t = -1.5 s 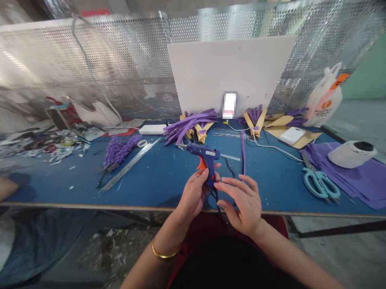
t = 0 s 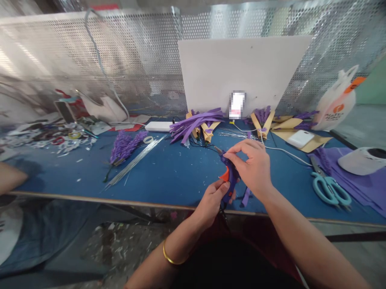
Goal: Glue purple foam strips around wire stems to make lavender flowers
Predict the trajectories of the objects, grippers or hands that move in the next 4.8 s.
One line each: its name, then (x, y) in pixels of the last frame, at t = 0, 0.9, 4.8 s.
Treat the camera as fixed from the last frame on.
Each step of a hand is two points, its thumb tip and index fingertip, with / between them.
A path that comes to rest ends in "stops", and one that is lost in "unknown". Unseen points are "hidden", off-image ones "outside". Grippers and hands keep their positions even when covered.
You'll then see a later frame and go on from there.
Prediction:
left hand: (231, 181)/(233, 195) (235, 184)/(241, 191) unknown
right hand: (226, 153)/(230, 156) (235, 154)/(236, 159) (218, 195)/(225, 166)

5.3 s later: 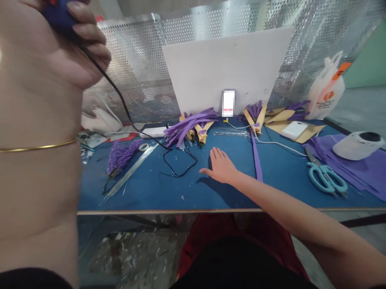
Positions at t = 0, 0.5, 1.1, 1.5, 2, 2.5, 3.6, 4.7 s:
blue hot glue gun with orange trigger: hidden hidden (221, 127) (237, 153) (238, 156) (240, 158) (242, 158) (238, 156)
right hand: (193, 180)/(204, 158) (175, 232)/(182, 192) (237, 194)/(238, 202) (250, 135)/(248, 136) (241, 147)/(240, 146) (242, 147)/(243, 148) (243, 144)/(245, 149) (248, 140)/(248, 147)

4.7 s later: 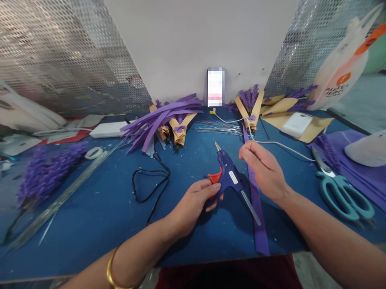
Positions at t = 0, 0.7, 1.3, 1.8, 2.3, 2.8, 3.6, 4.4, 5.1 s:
right hand: (244, 151)/(243, 161) (231, 160)/(235, 162) (228, 163)/(231, 167) (239, 155)/(240, 163) (238, 155)/(238, 160) (239, 155)/(242, 156) (234, 162)/(223, 157) (236, 158)/(239, 164) (231, 162)/(236, 168)

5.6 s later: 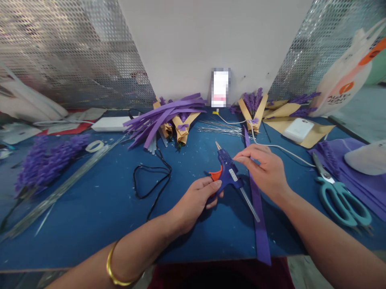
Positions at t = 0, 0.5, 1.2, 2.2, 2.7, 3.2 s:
right hand: (238, 157)/(238, 162) (235, 160)/(237, 166) (237, 158)/(234, 162) (240, 154)/(243, 155) (246, 151)/(247, 160) (242, 171)/(242, 173)

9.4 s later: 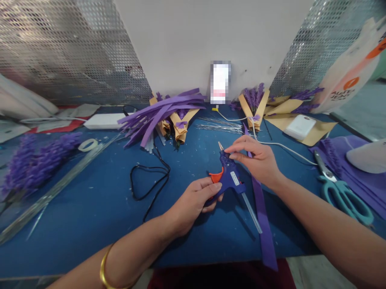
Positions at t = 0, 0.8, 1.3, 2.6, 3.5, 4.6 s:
right hand: (230, 155)/(226, 151) (234, 153)/(237, 160) (236, 149)/(236, 154) (239, 147)/(242, 155) (234, 150)/(235, 154) (230, 157)/(233, 161)

